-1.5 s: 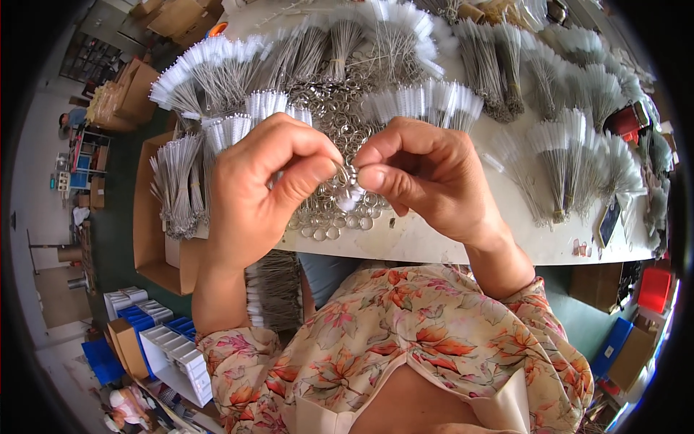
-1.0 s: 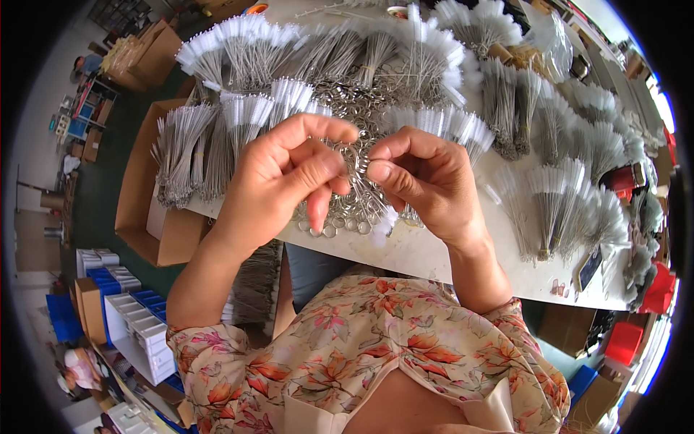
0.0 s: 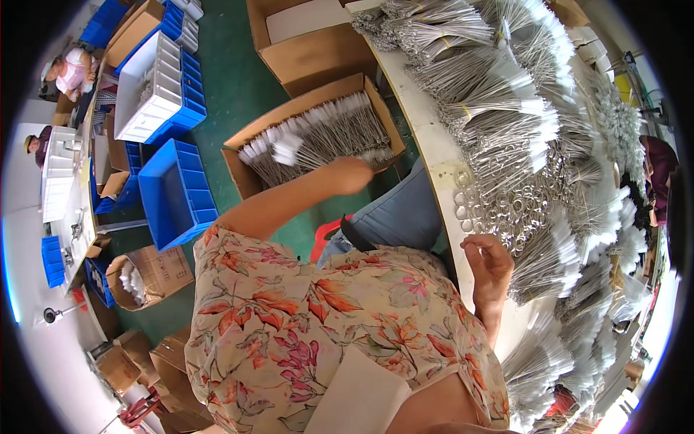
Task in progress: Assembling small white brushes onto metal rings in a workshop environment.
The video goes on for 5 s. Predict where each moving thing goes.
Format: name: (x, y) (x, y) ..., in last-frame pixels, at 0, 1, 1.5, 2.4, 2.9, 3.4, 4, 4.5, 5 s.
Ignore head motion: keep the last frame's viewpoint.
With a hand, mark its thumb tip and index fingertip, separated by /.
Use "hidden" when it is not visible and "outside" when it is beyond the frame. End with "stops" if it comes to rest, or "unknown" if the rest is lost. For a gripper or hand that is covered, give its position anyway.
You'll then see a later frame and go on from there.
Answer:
bunch of white wire brushes: hidden hidden (597, 215) (595, 270) (616, 297) (579, 333) (602, 287) (499, 305) (492, 349)
left hand: (359, 183)/(358, 182) (561, 72)/(556, 70) (545, 49)/(539, 45) (603, 107)/(600, 108) (540, 172)/(536, 175) (500, 146)/(492, 158) (592, 284)/(594, 282) (524, 309)/(539, 317) (488, 304)/(497, 301)
right hand: (468, 248)/(468, 241) (566, 269)/(568, 261) (598, 223)/(592, 225) (593, 279)/(593, 282) (617, 305)/(612, 301) (579, 329)/(577, 336) (607, 300)/(607, 292) (558, 306)/(557, 296) (491, 313)/(491, 311)

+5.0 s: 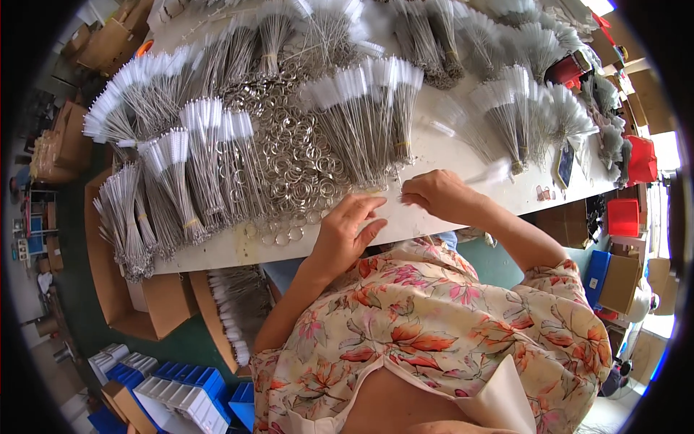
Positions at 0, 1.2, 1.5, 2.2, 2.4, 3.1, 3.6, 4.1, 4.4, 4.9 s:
bunch of white wire brushes: (466, 184) (363, 171) (402, 153) (325, 170) (313, 175) (382, 202) (374, 215) stops
metal ring: hidden (306, 156) (317, 150) (298, 169) (295, 170) (313, 224) (321, 243) stops
bunch of white wire brushes: hidden hidden hidden hidden hidden hidden hidden hidden (403, 69) (461, 138)
left hand: (385, 220)/(384, 208) (295, 148)/(305, 149) (292, 144)/(301, 128) (300, 186)/(281, 155) (295, 180)/(282, 151) (243, 165)/(245, 158) (249, 157)/(243, 160) (134, 194)/(133, 199) (152, 209)/(148, 211) (104, 185)/(105, 177)
right hand: (410, 198)/(410, 195) (329, 155)/(325, 164) (333, 183)/(330, 171) (330, 158)/(318, 171) (318, 163)/(311, 175) (331, 228)/(324, 221) (387, 100)/(391, 97) (385, 87)/(391, 86) (399, 79)/(398, 78) (466, 142)/(464, 139)

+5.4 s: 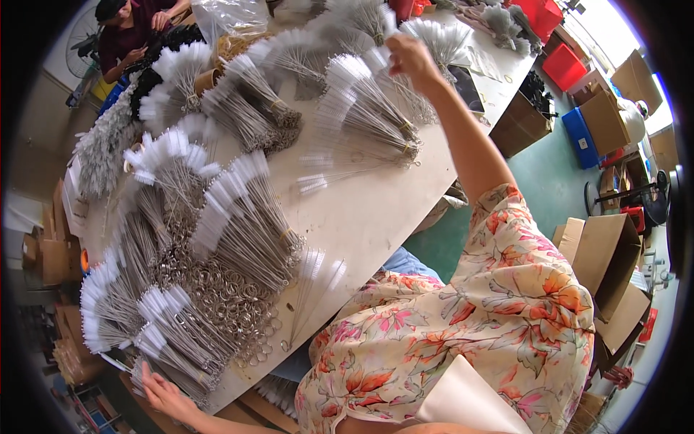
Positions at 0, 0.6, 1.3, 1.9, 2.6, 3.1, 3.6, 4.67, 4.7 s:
bunch of white wire brushes: (309, 295) (309, 295) (309, 295) (306, 299) (302, 302) (259, 350) (231, 342) (248, 346) (248, 350)
metal ring: (285, 345) (285, 345) (285, 345) (285, 345) (279, 344) (245, 359) (213, 356) (207, 367) (210, 367)
bunch of white wire brushes: (388, 52) (408, 10) (264, 338) (277, 314) (337, 273) (279, 341) (224, 357) (237, 366) (238, 369)
left hand: (141, 377)/(138, 364) (159, 348)/(165, 336) (247, 305)/(234, 302) (265, 360)/(231, 332) (280, 346)/(278, 349) (241, 362)/(236, 355) (216, 360)/(193, 352) (199, 374)/(202, 361) (206, 374)/(208, 361)
right hand: (387, 45)/(380, 47) (408, 21)/(407, 21) (213, 268)/(204, 285) (254, 343)/(248, 339) (315, 307)/(311, 307) (271, 346)/(274, 347) (217, 355)/(218, 349) (223, 363)/(220, 359) (223, 365)/(220, 360)

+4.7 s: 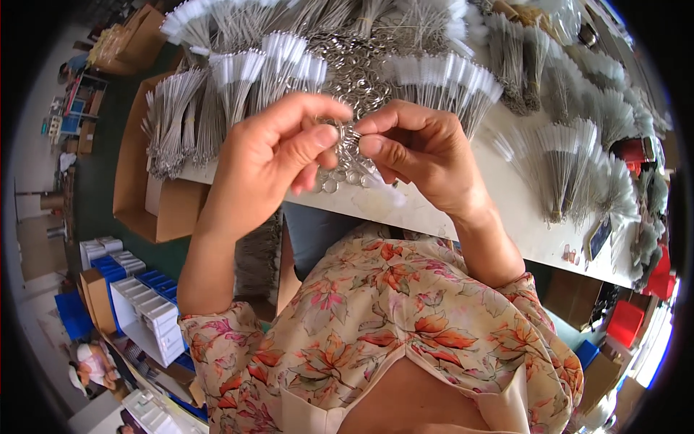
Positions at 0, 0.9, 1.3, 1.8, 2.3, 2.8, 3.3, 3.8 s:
bunch of white wire brushes: (367, 168) (256, 262) hidden hidden hidden hidden hidden hidden
bunch of white wire brushes: (367, 168) (255, 263) hidden hidden hidden hidden hidden hidden
bunch of white wire brushes: hidden hidden hidden hidden (454, 19) outside (520, 24) (525, 36)
left hand: (333, 131)/(339, 127) (289, 242)/(288, 242) (292, 246)/(288, 237) (246, 32)/(256, 29) (240, 7)/(239, 6) (303, 12)/(295, 11) outside (312, 68)/(315, 72)
right hand: (365, 147)/(358, 142) (343, 220)/(340, 218) (339, 220)/(335, 219) (418, 155)/(413, 149) (456, 22)/(455, 28) outside/(463, 0) (520, 36)/(525, 41) (516, 52)/(521, 52)

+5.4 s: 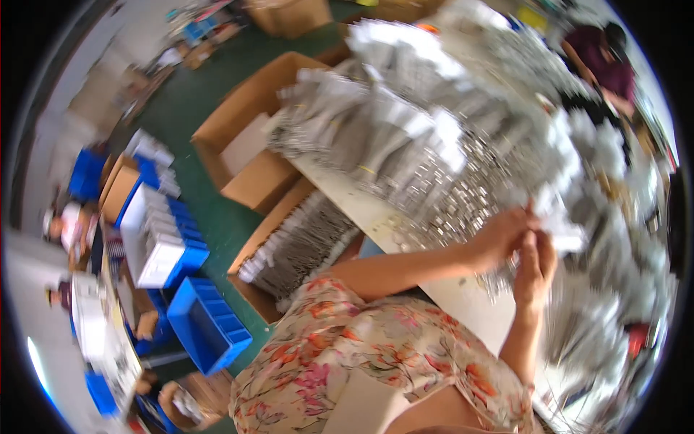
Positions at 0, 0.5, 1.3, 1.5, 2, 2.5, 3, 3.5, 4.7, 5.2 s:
bunch of white wire brushes: (542, 233) (525, 295) (502, 336) (527, 347) (508, 276) (512, 271) (481, 240) (476, 240) (489, 249) (478, 280)
metal ring: hidden hidden hidden (481, 223) (494, 229) (470, 239) (473, 228) (473, 227) (472, 239) (475, 242)
left hand: (534, 231)/(536, 232) (494, 296)/(510, 289) (480, 253)/(490, 256) (473, 216)/(481, 218) (493, 227)/(495, 223) (464, 242)/(480, 225) (463, 232)/(478, 213) (464, 230)/(480, 211) (464, 245)/(481, 218) (469, 249)/(481, 229)
right hand: (528, 237)/(517, 229) (556, 277)/(546, 275) (490, 317)/(485, 317) (497, 318)/(498, 317) (497, 245)/(491, 241) (463, 267)/(468, 258) (491, 235)/(478, 236) (488, 234)/(479, 237) (498, 244)/(493, 242) (487, 255)/(481, 246)

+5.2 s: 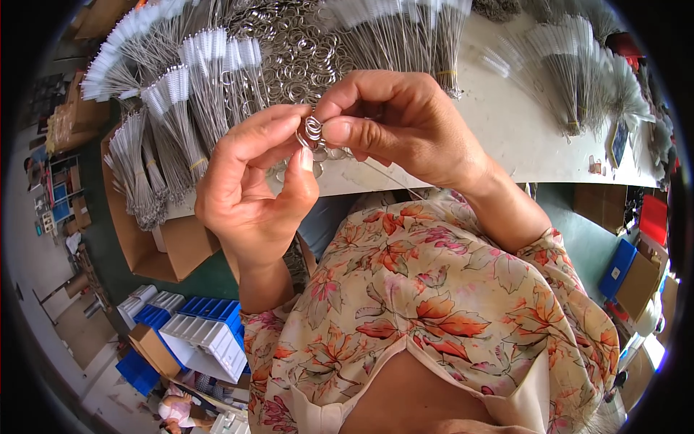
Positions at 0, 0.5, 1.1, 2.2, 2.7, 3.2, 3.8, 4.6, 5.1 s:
bunch of white wire brushes: (369, 163) (354, 151) (354, 136) (412, 163) stops
metal ring: (305, 132) (302, 131) (305, 125) (337, 195) stops
bunch of white wire brushes: hidden hidden hidden (515, 7) (522, 73) (583, 50) (602, 90) outside (451, 75)
left hand: (307, 149)/(287, 116) (299, 139)/(289, 109) (236, 110)/(231, 96) (160, 152)/(159, 156) (148, 163)/(151, 166) (102, 165)/(103, 158) (153, 122)/(165, 114) (414, 14)/outside (383, 84)/outside
right hand: (332, 133)/(321, 126) (338, 143)/(332, 131) (326, 146)/(317, 133) outside (524, 89)/(528, 89) (587, 54)/(584, 52) (598, 93)/(604, 96) (427, 26)/outside (439, 30)/(413, 45)

